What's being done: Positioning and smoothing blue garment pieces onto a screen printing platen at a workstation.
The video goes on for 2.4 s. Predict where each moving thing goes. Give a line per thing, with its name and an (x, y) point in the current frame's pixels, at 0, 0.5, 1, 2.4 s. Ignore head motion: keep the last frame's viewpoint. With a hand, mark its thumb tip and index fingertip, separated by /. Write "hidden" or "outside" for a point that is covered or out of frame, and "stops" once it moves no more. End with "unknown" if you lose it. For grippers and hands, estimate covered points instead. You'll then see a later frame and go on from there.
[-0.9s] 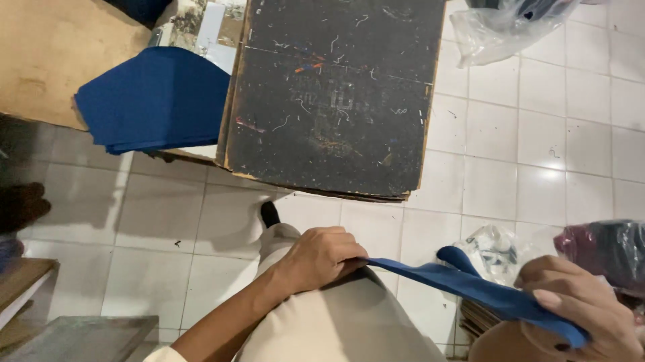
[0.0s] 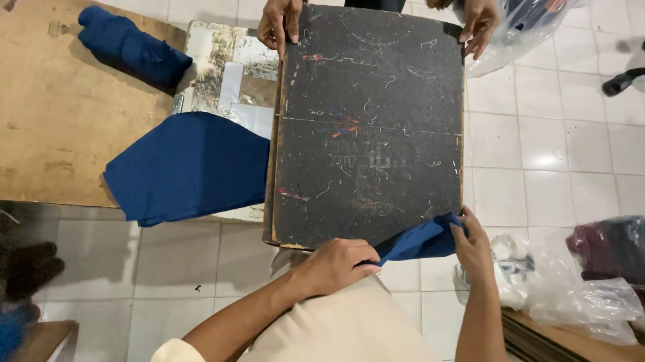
blue fabric sleeve piece: (415, 241) (417, 243) (478, 199) (379, 58)
left hand: (380, 269)/(377, 260) (384, 259)/(384, 255) (361, 174)/(355, 166) (306, 49)/(287, 32)
right hand: (452, 223)/(450, 220) (451, 222)/(446, 221) (598, 199)/(602, 208) (454, 70)/(467, 55)

